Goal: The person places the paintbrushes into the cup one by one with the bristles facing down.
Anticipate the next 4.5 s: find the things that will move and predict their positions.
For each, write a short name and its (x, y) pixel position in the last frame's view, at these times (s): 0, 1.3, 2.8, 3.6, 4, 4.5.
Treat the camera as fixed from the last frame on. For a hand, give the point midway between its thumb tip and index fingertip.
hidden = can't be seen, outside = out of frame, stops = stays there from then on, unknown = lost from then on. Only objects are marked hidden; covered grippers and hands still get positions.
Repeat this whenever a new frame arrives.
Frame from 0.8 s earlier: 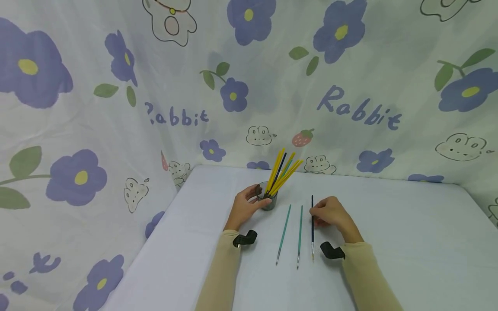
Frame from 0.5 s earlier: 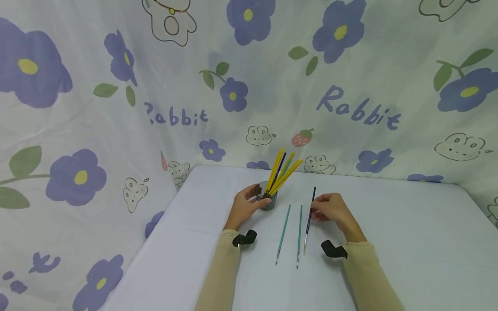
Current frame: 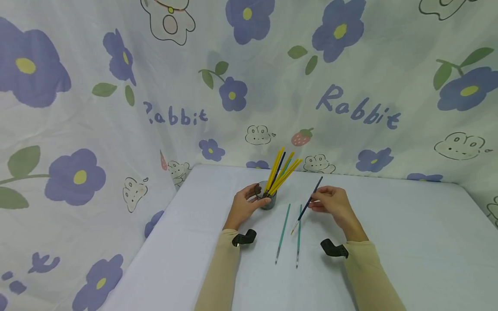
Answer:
dark blue paintbrush: (307, 204) (305, 185) (287, 172) (282, 177) (284, 180) (284, 182)
right hand: (306, 195) (304, 179) (284, 168) (277, 174) (282, 173) (294, 169)

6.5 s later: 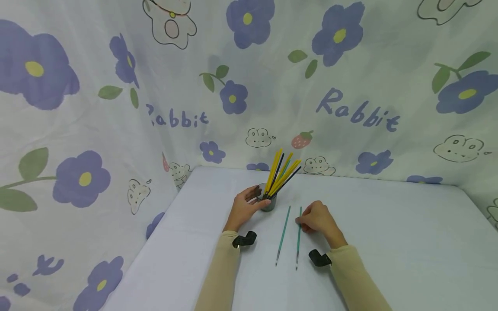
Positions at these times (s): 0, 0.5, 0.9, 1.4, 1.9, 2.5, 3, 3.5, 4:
teal paintbrush: (299, 238) (303, 242) (305, 244) (303, 229) (301, 217) (300, 205) (301, 192) (298, 180) (289, 178)
right hand: (293, 222) (295, 226) (294, 227) (298, 214) (302, 203) (305, 195) (304, 186) (298, 176) (288, 173)

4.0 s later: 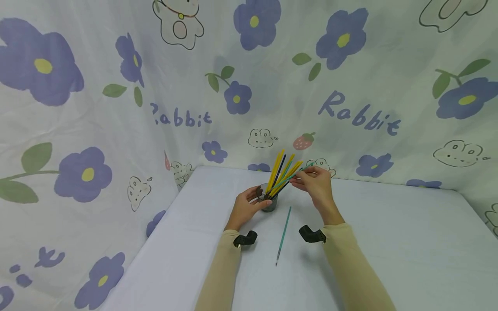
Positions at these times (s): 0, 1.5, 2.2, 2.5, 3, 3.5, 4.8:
teal paintbrush: (291, 178) (287, 183) (289, 189) stops
teal paintbrush: (283, 236) (283, 236) (283, 236) (283, 236) (283, 236) (283, 236) (290, 244)
right hand: (290, 173) (281, 182) (295, 186) (298, 189) (294, 198) (287, 207) (281, 232)

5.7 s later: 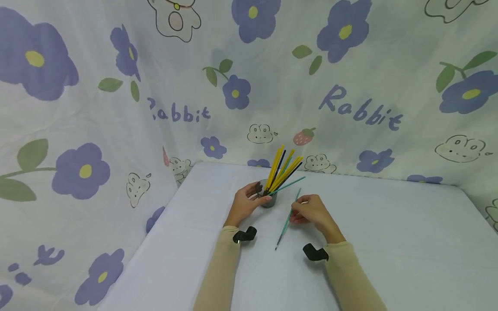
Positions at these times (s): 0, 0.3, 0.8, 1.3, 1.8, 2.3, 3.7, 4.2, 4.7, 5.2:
teal paintbrush: (288, 219) (290, 211) (294, 202) (297, 195) (298, 180) (295, 173) (283, 175) stops
right hand: (285, 209) (289, 201) (295, 195) (298, 188) (298, 177) (293, 171) (278, 172) (273, 176) (272, 177) (284, 173)

